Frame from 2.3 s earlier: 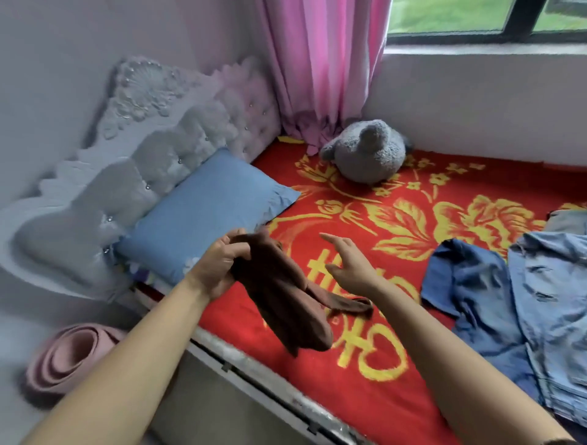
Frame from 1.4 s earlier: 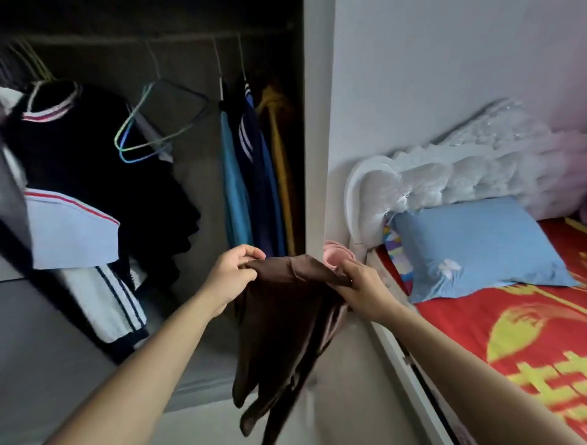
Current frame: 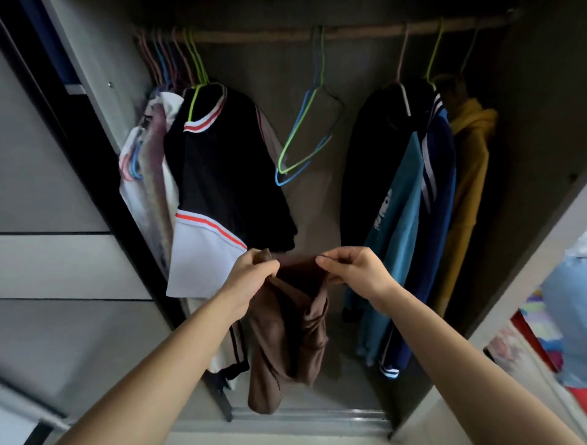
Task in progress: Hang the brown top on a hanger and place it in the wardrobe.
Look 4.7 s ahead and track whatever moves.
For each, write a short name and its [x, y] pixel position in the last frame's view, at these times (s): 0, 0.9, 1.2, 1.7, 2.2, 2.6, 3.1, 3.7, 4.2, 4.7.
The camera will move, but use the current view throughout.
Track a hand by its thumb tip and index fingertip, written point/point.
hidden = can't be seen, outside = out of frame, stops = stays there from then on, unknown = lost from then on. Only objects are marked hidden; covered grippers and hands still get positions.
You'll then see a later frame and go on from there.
brown long-sleeved top: [286, 326] [245, 275] [265, 264] [291, 283] [298, 313] [292, 308] [318, 308] [326, 283] [334, 278] [330, 307]
green wire hanger: [307, 124] [309, 122] [353, 98] [382, 241] [409, 300] [383, 326] [380, 301] [391, 297] [398, 287] [397, 292]
left hand: [279, 270]/[275, 263] [255, 182]/[257, 184] [283, 185]/[284, 188] [303, 206]/[299, 207] [314, 241]/[312, 239] [316, 260]/[323, 257] [318, 235]/[337, 231] [343, 197]/[333, 210] [340, 212]/[341, 211] [328, 225]/[334, 220]
right hand: [319, 259]/[316, 262] [289, 133]/[296, 150] [342, 117]/[345, 129] [379, 191]/[378, 199] [395, 261]/[413, 289] [377, 288]/[394, 322] [381, 260]/[371, 271] [394, 256]/[382, 268] [418, 235]/[399, 248] [404, 242]/[392, 262]

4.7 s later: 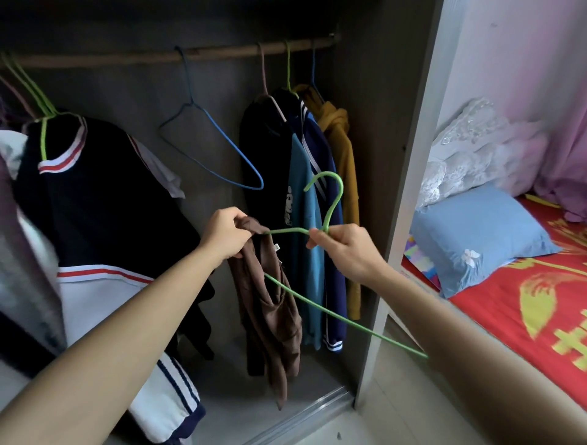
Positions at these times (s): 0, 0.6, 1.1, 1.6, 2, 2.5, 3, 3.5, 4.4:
brown long-sleeved top: [271, 307] [256, 316] [254, 293] [240, 287] [256, 296] [262, 284] [260, 289] [257, 289] [264, 291]
green wire hanger: [321, 271] [306, 257] [296, 264] [287, 239] [276, 236] [283, 219] [278, 227] [254, 223] [248, 224]
left hand: [246, 233]/[250, 227] [233, 223]/[242, 218] [247, 213]/[248, 218] [249, 195]/[257, 210] [290, 197]/[282, 209] [269, 175]/[268, 184] [264, 183]/[265, 193] [238, 184]/[237, 197] [229, 185]/[228, 203]
right hand: [314, 225]/[310, 246] [301, 214]/[300, 234] [296, 221]/[290, 243] [318, 218]/[307, 229] [303, 228]/[297, 224] [290, 279]/[280, 254] [288, 276]/[289, 270] [306, 274]/[313, 271] [313, 282]/[326, 276]

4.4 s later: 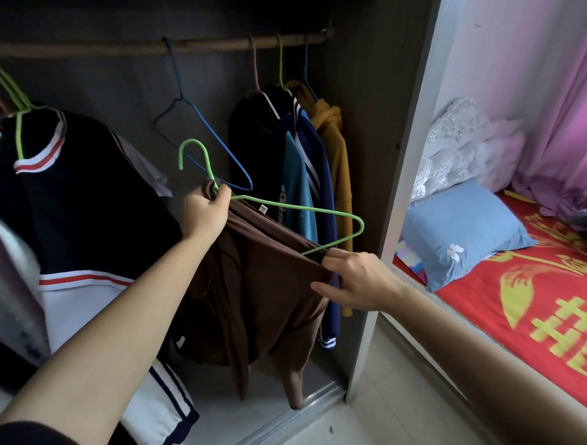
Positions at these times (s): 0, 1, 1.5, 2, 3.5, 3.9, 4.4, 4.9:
brown long-sleeved top: [261, 294] [282, 301] [300, 306] [310, 278] [321, 301] [297, 305] [291, 309] [262, 298]
green wire hanger: [243, 225] [275, 241] [289, 232] [310, 213] [298, 225] [283, 225] [263, 237] [243, 209]
left hand: [223, 185]/[221, 203] [291, 218]/[274, 225] [278, 255]/[282, 223] [291, 259]/[277, 253] [285, 234]/[281, 231] [265, 226]/[267, 220] [282, 225]/[264, 247] [256, 174]/[258, 202]
right hand: [312, 283]/[324, 276] [311, 263]/[307, 255] [317, 220]/[321, 225] [323, 200]/[324, 209] [293, 196]/[297, 217] [361, 231]/[365, 253] [374, 203]/[369, 206] [318, 205]/[322, 181]

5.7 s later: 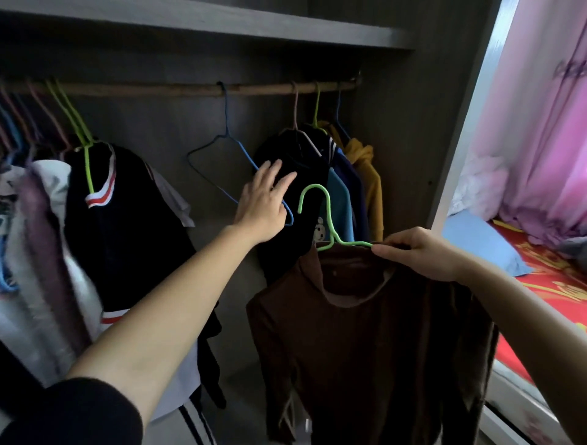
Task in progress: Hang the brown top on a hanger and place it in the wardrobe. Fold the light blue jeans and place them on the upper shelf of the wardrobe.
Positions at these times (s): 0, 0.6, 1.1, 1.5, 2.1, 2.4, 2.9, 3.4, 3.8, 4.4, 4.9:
brown long-sleeved top: [362, 353] [299, 241] [268, 229] [280, 263] [280, 263] [280, 263] hidden hidden hidden hidden hidden
green wire hanger: [336, 246] [285, 138] [258, 134] [260, 138] [260, 138] hidden hidden hidden hidden hidden hidden
blue wire hanger: [234, 176] [223, 180] [228, 187] [241, 176] [222, 211] hidden hidden hidden hidden hidden hidden
left hand: [279, 202]/[290, 172] [238, 189]/[229, 180] [223, 195]/[233, 182] [258, 227]/[253, 215] [381, 344]/[362, 309] outside/[554, 356] outside outside outside outside outside
right hand: [374, 248]/[377, 259] [307, 156]/[303, 159] [265, 157]/[265, 157] [305, 218]/[311, 194] [448, 341]/[459, 307] outside outside outside outside outside outside

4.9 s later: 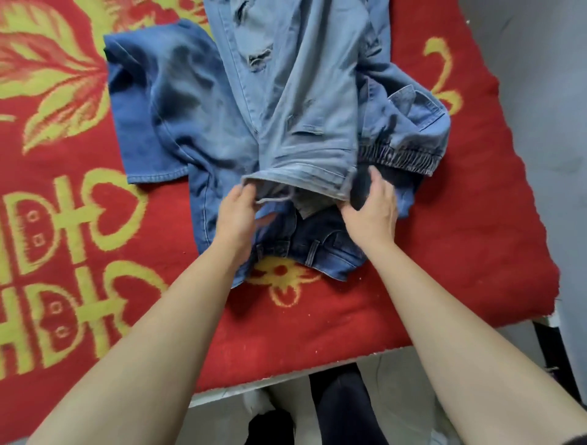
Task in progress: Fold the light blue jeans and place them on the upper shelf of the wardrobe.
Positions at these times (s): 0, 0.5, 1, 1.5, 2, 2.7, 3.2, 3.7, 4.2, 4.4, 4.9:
light blue ripped jeans: [298, 101] [204, 192] [135, 152] hidden hidden outside outside outside hidden hidden outside
left hand: [254, 183]/[266, 187] [143, 337]/[154, 337] outside unknown
right hand: [341, 199]/[370, 168] [249, 255]/[254, 233] [167, 229]/[141, 186] unknown

